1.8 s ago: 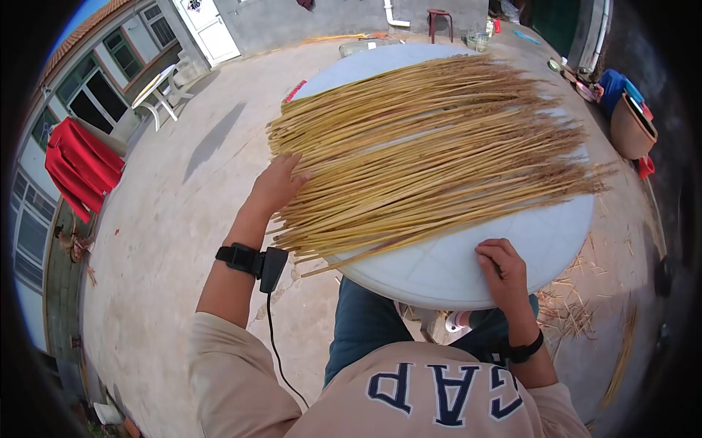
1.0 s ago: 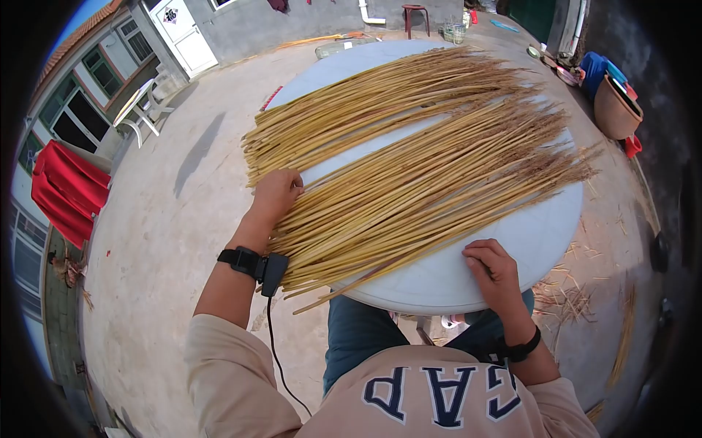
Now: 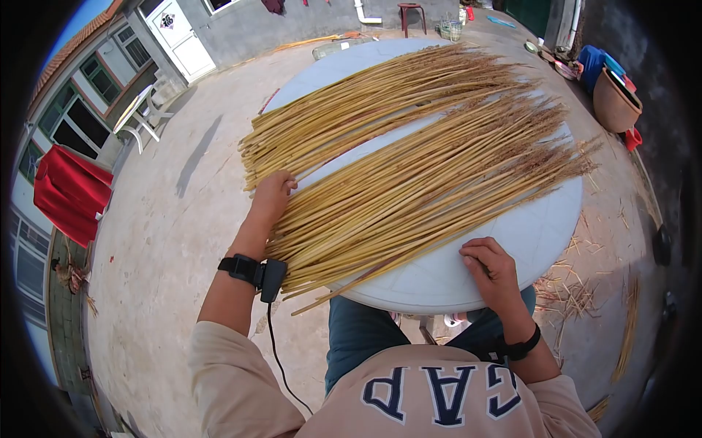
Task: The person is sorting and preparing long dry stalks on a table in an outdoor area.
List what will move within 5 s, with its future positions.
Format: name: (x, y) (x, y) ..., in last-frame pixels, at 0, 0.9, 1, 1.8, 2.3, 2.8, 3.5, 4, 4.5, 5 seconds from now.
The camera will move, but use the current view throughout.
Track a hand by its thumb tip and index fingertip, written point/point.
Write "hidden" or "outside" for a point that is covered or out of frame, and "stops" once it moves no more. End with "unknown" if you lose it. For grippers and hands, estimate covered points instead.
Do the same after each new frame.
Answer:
long dry stalk with reddish sheath: (365, 136) (365, 136) (365, 136) (383, 125) (376, 128) (406, 43) (484, 99) (441, 90) (426, 99) (417, 91)
left hand: (290, 182)/(292, 185) (275, 179)/(277, 174) (276, 180)/(276, 175) (258, 168)/(245, 187) (228, 180)/(214, 200) (300, 203)/(311, 212) (482, 220)/(486, 212) (468, 212)/(477, 210) (463, 218)/(474, 215) (471, 200)/(478, 198)

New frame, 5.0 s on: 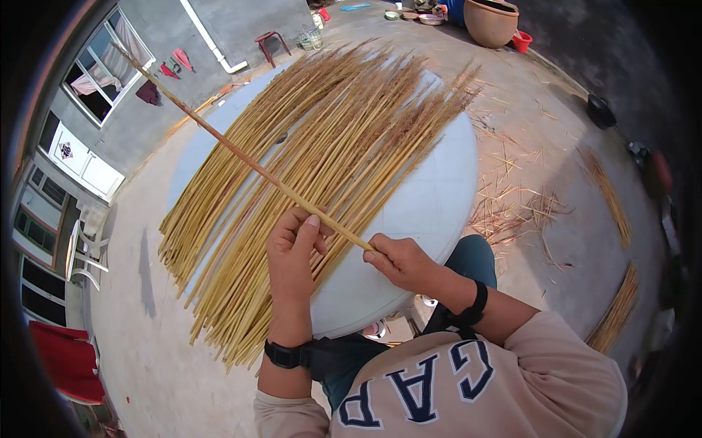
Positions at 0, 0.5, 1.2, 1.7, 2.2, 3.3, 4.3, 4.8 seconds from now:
long dry stalk with reddish sheath: (236, 151) (206, 184) (308, 111) (318, 102) (199, 170) (208, 205) (521, 100) (347, 164)
thin reddish husk strip: hidden hidden (276, 268) (359, 263) hidden hidden hidden hidden
left hand: (320, 221)/(328, 214) (267, 223)/(278, 218) (305, 260)/(311, 256) (369, 301)/(378, 296) (344, 239)/(344, 224) (315, 248)/(325, 244) (369, 280)/(371, 281) (367, 271)/(351, 235)
right hand: (366, 257)/(376, 255) (367, 267)/(376, 268) (405, 210)/(394, 229) (405, 215)/(394, 233) (379, 245)/(371, 263) (363, 271)/(367, 273) (494, 152)/(480, 167) (350, 248)/(350, 250)

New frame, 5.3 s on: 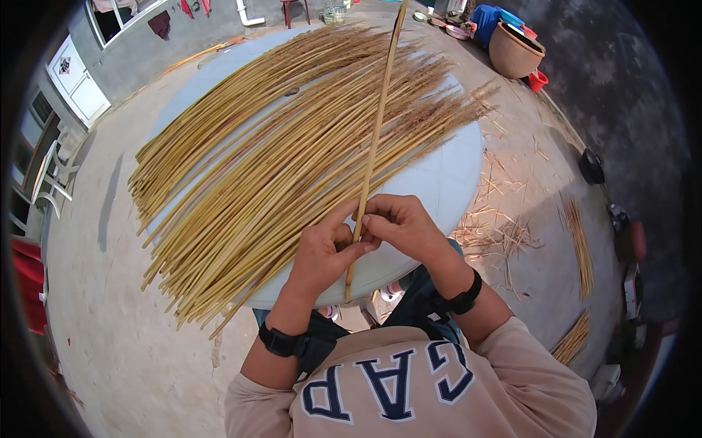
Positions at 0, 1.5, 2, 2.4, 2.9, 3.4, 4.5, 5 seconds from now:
long dry stalk with reddish sheath: (376, 131) (325, 132) (353, 131) (341, 137) (262, 148) (236, 164) (208, 141) (176, 146)
thin reddish husk strip: hidden hidden hidden (344, 165) (399, 163) (432, 164) hidden hidden
left hand: (366, 247)/(360, 198) (346, 217)/(346, 192) (357, 229)/(356, 198) (356, 222)/(356, 204) (327, 211)/(336, 212) (286, 200)/(302, 204) (283, 203)/(300, 201) (286, 208)/(303, 208)
right hand: (367, 217)/(361, 221) (425, 181)/(413, 185) (358, 210)/(356, 218) (354, 218)/(353, 225) (381, 207)/(380, 220) (419, 185)/(417, 196) (346, 240)/(343, 253) (354, 233)/(349, 251)

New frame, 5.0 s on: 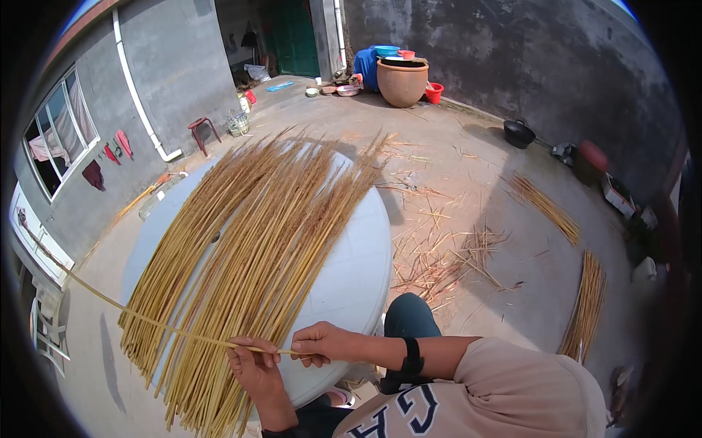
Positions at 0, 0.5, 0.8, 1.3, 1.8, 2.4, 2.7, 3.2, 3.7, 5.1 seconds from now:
long dry stalk with reddish sheath: (148, 321) (150, 318) (151, 319) (154, 315) (132, 301) (147, 332) (148, 335) (158, 330) (148, 327) (172, 353)
left hand: (237, 343)/(251, 339) (237, 345)/(252, 340) (232, 342)/(247, 336) (221, 344)/(235, 335) (230, 345)/(245, 340) (231, 348)/(250, 348) (224, 347)/(244, 348) (218, 344)/(238, 345) stops
right hand: (298, 342)/(302, 355) (298, 334)/(302, 347) (305, 322)/(304, 334) (445, 198)/(411, 197) (291, 356)/(297, 366) (297, 335)/(298, 349) (312, 313)/(308, 329) (363, 259)/(341, 267) (294, 344)/(296, 356) (313, 332)/(306, 327)

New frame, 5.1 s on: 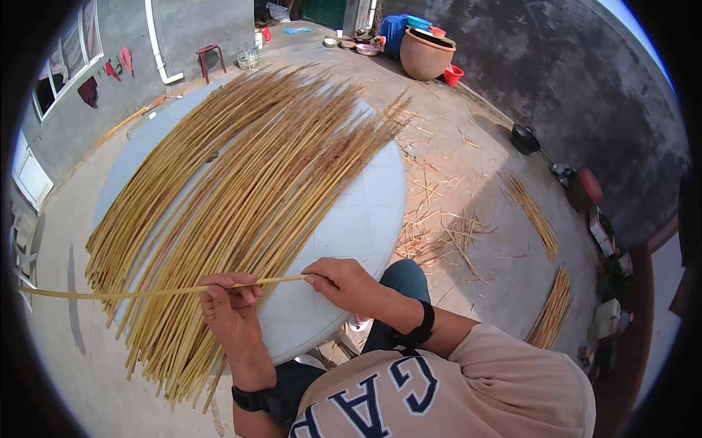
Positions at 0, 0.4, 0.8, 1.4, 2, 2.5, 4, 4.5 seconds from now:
long dry stalk with reddish sheath: (143, 293) (143, 308) (147, 296) (159, 267) (159, 229) (247, 245) hidden hidden
left hand: (206, 287)/(227, 285) (211, 296)/(230, 289) (215, 306)/(234, 296) (222, 279)/(234, 260) (219, 285)/(224, 271) (187, 343)/(182, 334) (122, 316)/(115, 313) (114, 315)/(114, 315)
right hand: (311, 279)/(303, 272) (311, 280)/(307, 276) (313, 268)/(308, 265) (305, 278)/(296, 282) (300, 270)/(293, 282) (299, 285)/(296, 288) stops

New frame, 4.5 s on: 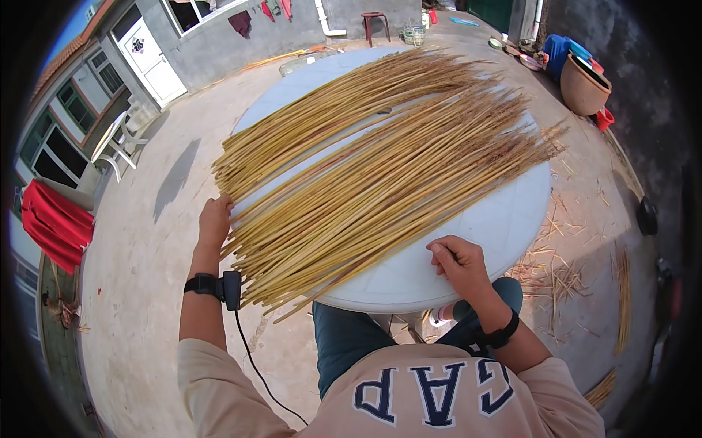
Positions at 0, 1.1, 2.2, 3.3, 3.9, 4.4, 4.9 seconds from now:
left hand: (230, 207)/(229, 206) (243, 210)/(244, 207) (235, 235)/(232, 225) (216, 225)/(209, 208) (224, 251)/(219, 240) (207, 243)/(210, 243) (191, 259)/(195, 254)

